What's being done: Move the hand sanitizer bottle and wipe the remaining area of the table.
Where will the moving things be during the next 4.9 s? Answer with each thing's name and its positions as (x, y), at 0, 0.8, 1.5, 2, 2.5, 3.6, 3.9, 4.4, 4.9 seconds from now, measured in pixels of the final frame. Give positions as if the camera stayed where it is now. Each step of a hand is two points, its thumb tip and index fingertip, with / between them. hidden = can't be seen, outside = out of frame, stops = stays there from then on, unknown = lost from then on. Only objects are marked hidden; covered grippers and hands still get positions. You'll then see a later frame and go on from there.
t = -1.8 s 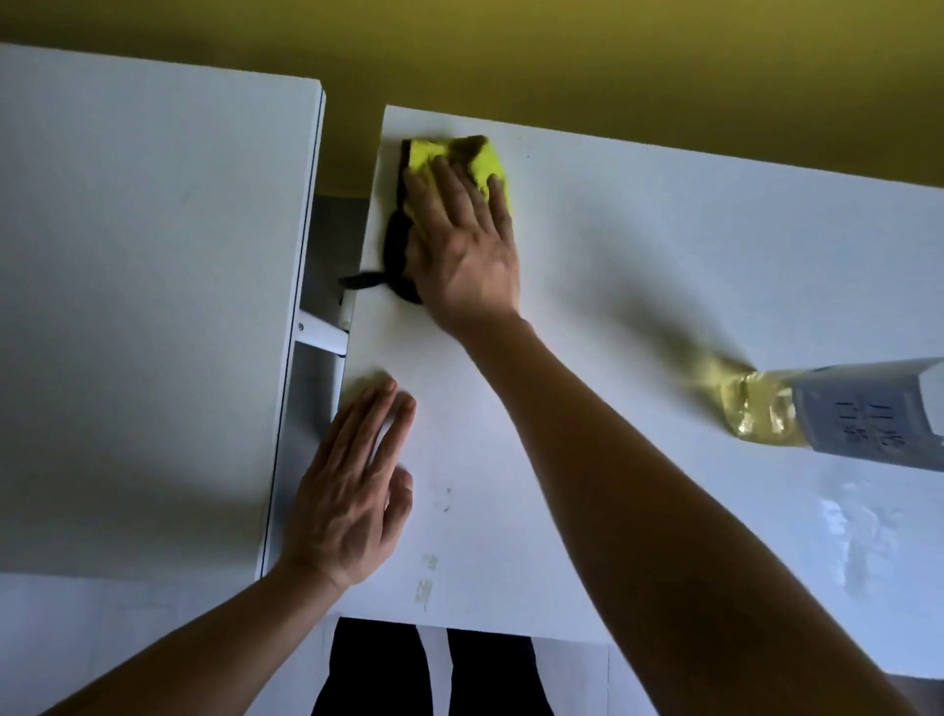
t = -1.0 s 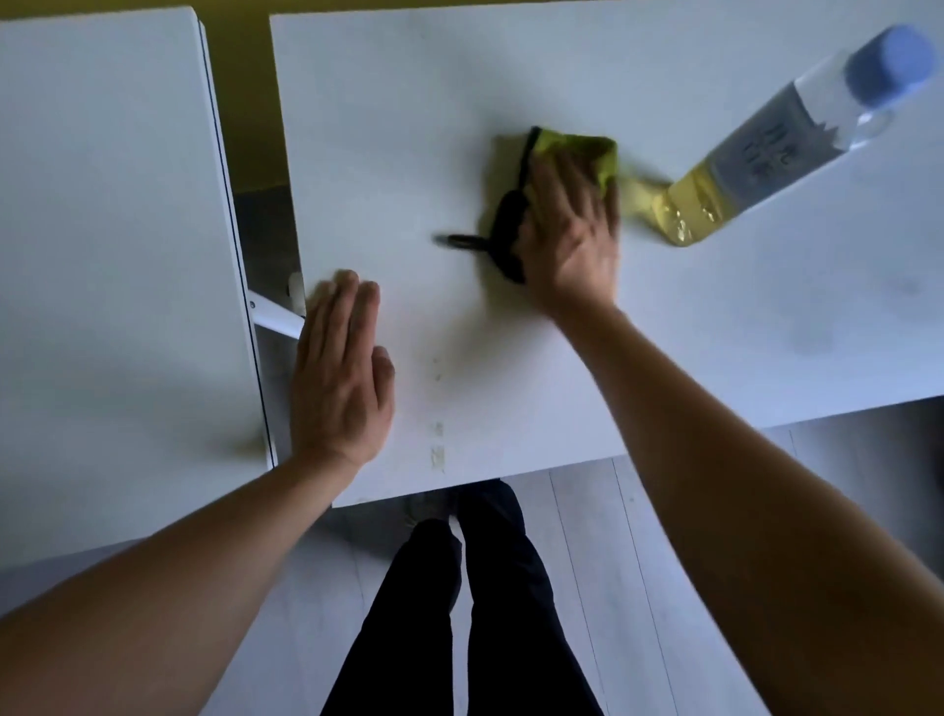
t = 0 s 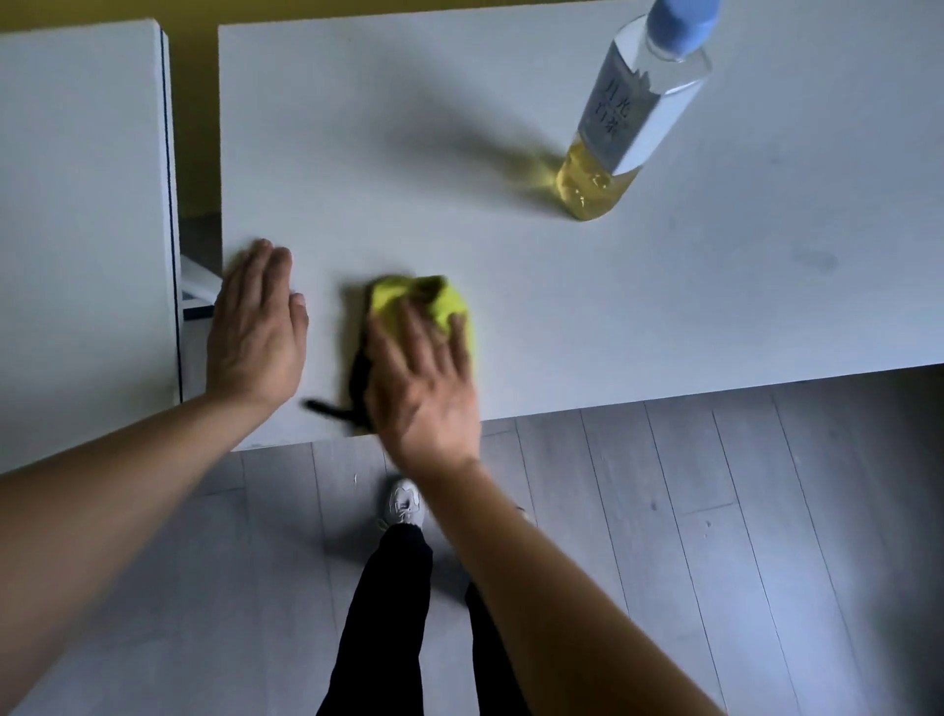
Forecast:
yellow cloth with black trim: (411, 343) (684, 300) (594, 290) (680, 251) (455, 210) (706, 146) (453, 147) (589, 113) (627, 94)
clear bottle with blue cap: (630, 112) (603, 116) (273, 169) stops
left hand: (293, 291)/(276, 253) (620, 170)/(559, 128) (356, 310)/(328, 283) (423, 290)/(415, 245) (410, 282)/(389, 234) (417, 279)/(401, 230) (418, 283)/(413, 231) (419, 283)/(412, 230) (428, 235)/(421, 185)
right hand: (381, 373)/(386, 312) (648, 313)/(673, 265) (562, 311)/(578, 255) (649, 268)/(671, 214) (433, 233)/(422, 188) (666, 154)/(706, 115) (422, 169)/(414, 127) (549, 130)/(578, 85) (595, 116)/(616, 65)

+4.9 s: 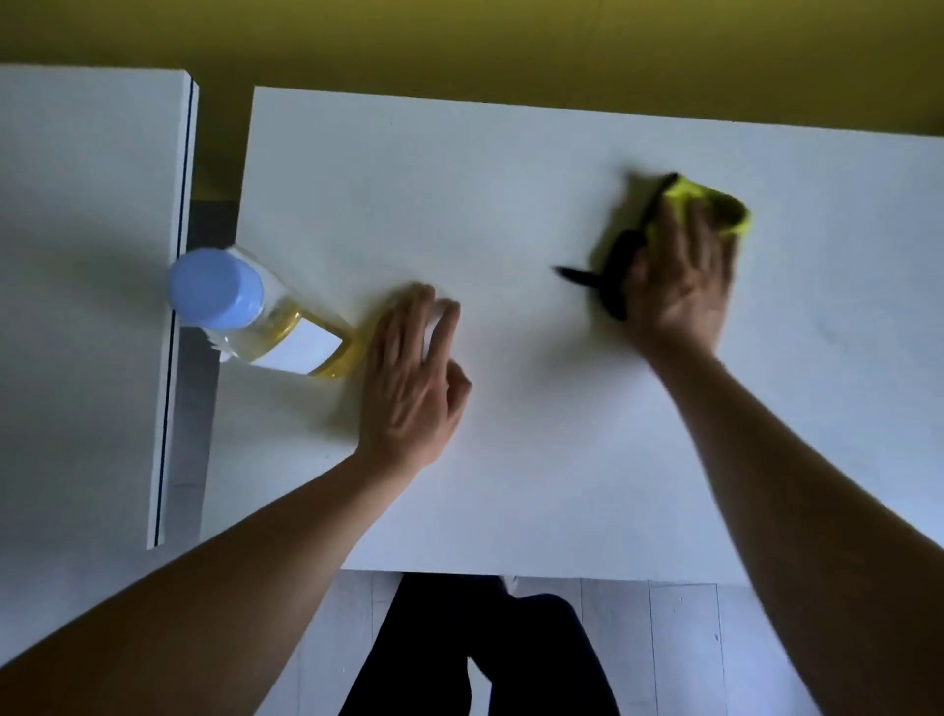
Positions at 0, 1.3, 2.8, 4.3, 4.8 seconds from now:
yellow cloth with black trim: (683, 241) (471, 133) (726, 393) outside (846, 435)
left hand: (440, 363)/(442, 305) (444, 350)/(442, 288) (453, 340)/(447, 291) (613, 407)/(604, 357) (611, 410)/(606, 359)
right hand: (643, 258)/(677, 203) (441, 148)/(445, 99) (685, 408)/(716, 354) (911, 484)/outside (804, 443)/(851, 386)

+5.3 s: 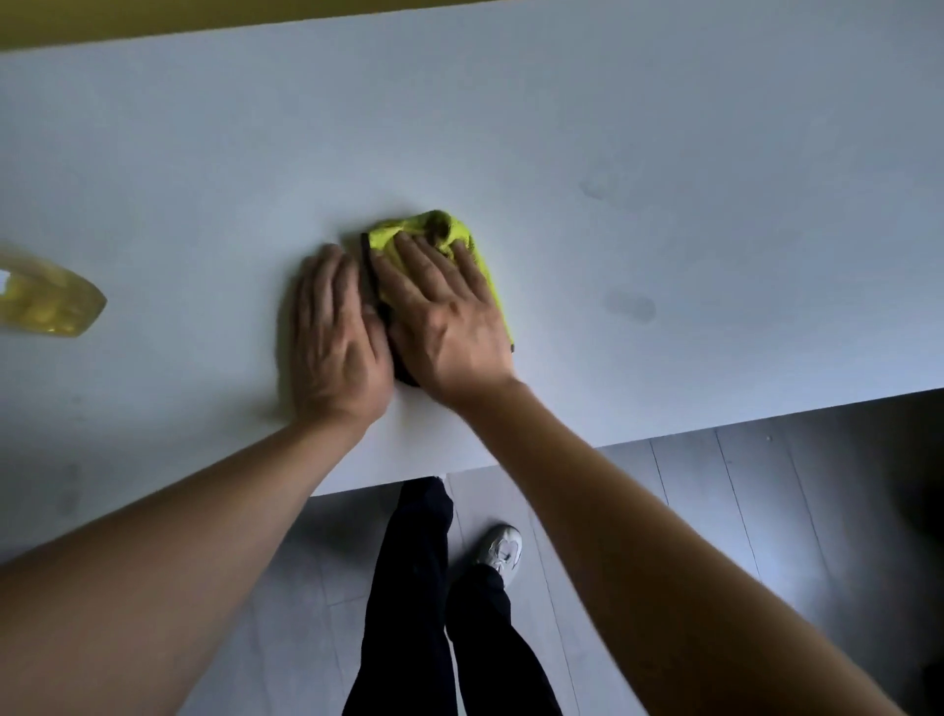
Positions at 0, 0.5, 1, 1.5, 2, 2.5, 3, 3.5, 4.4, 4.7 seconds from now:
yellow cloth with black trim: (434, 288) (537, 205) (640, 165) (565, 131) (410, 127) (400, 54) (591, 13) (523, 33) (637, 160) (499, 315)
left hand: (360, 301)/(340, 256) (367, 305)/(351, 251) (343, 184)/(337, 139) (331, 136)/(326, 92) (319, 141)/(298, 94) (321, 145)/(299, 91) (320, 141)/(298, 92) (323, 135)/(302, 93) (337, 145)/(336, 104) (397, 200)/(403, 163)
right hand: (389, 305)/(384, 250) (480, 209)/(526, 150) (605, 166)/(631, 114) (530, 142)/(550, 80) (376, 138)/(372, 83) (349, 64)/(367, 10) outside (485, 31)/outside (586, 160)/(623, 114) (465, 335)/(459, 275)

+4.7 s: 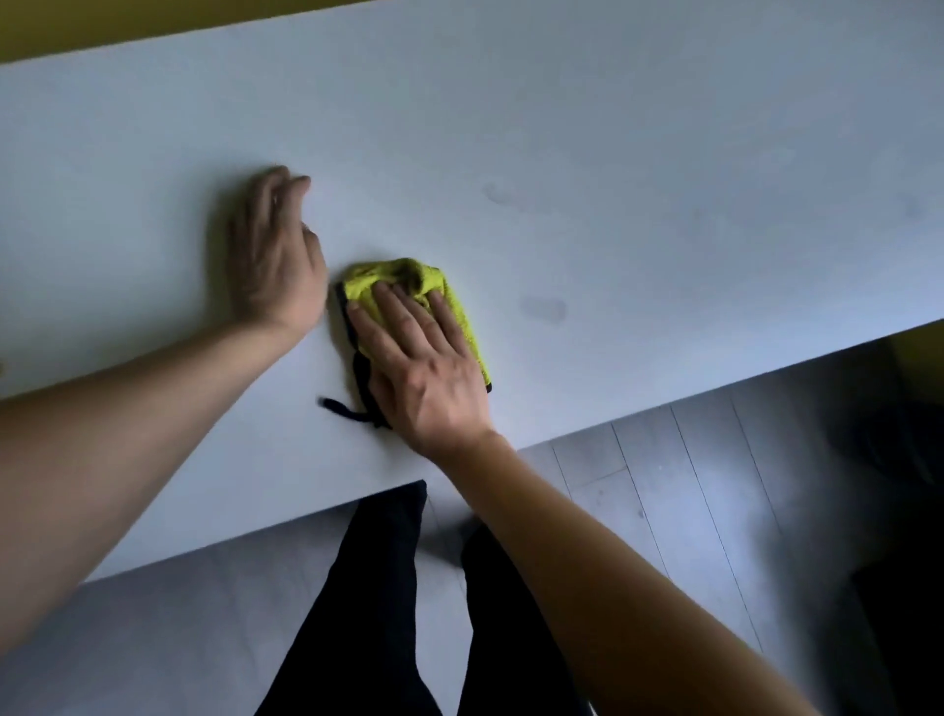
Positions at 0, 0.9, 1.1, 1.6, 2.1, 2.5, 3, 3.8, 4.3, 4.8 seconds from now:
yellow cloth with black trim: (410, 335) (590, 357) (772, 294) (554, 321) (590, 253) (762, 175) (557, 220) (652, 121) (503, 138) (573, 66)
left hand: (294, 227)/(298, 185) (446, 295)/(434, 247) (446, 294)/(434, 246) (441, 293)/(433, 248) (443, 290)/(432, 246) (444, 288)/(434, 245) (441, 288)/(420, 237) (430, 172)/(417, 118) (423, 168)/(403, 115) (426, 169)/(404, 115)
right hand: (379, 358)/(364, 301) (559, 375)/(561, 316) (739, 301)/(763, 247) (524, 340)/(514, 285) (542, 271)/(562, 212) (720, 188)/(757, 129) (523, 232)/(520, 178) (621, 128)/(636, 72) (464, 153)/(461, 96) (529, 77)/(560, 22)

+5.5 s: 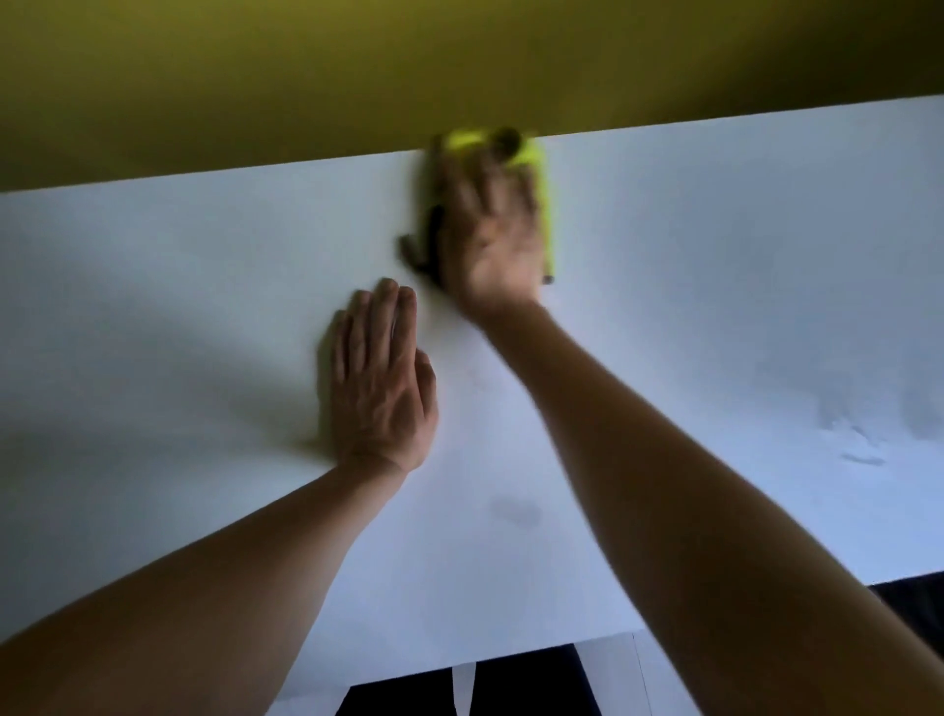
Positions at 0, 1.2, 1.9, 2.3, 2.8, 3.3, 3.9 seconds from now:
yellow cloth with black trim: (491, 207) (664, 185) (607, 400) (884, 466) (717, 547) (856, 500) (917, 396)
left hand: (412, 352)/(394, 292) (410, 349)/(398, 290) (486, 390)/(496, 332) (625, 436)/(629, 380) (619, 436)/(628, 379) (623, 436)/(630, 378) (620, 435)/(622, 377)
right hand: (431, 227)/(465, 158) (629, 191)/(649, 135) (568, 412)/(580, 352) (839, 479)/(886, 421) (678, 571)/(680, 513) (806, 505)/(850, 455) (855, 404)/(902, 351)

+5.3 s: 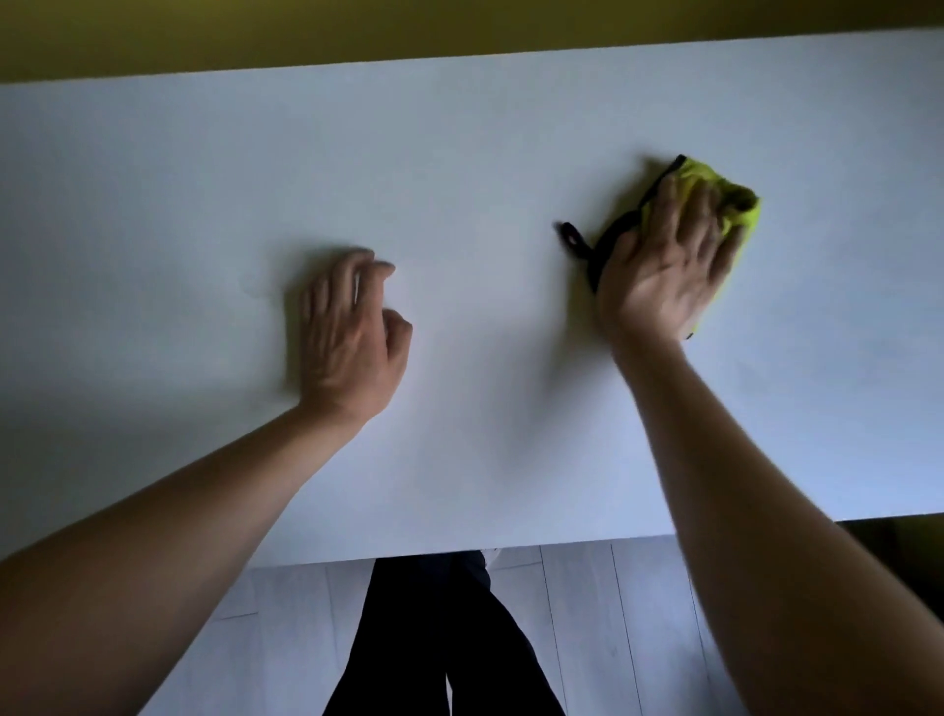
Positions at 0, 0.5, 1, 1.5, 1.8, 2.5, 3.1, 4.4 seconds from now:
yellow cloth with black trim: (683, 236) (655, 185) (476, 152) (527, 69) (526, 81) (578, 71) (547, 199) (848, 420)
left hand: (380, 315)/(379, 269) (379, 168)/(370, 112) (370, 159)/(363, 103) (372, 156)/(362, 97) (371, 159)/(362, 97) (370, 157)/(362, 98) (372, 158)/(364, 101) (583, 359)/(592, 303)
right hand: (633, 234)/(677, 180) (614, 201)/(648, 138) (439, 168)/(440, 110) (484, 73)/(503, 40) (496, 51)/(507, 46) (541, 86)/(560, 28) (517, 210)/(535, 156) (799, 421)/(847, 367)

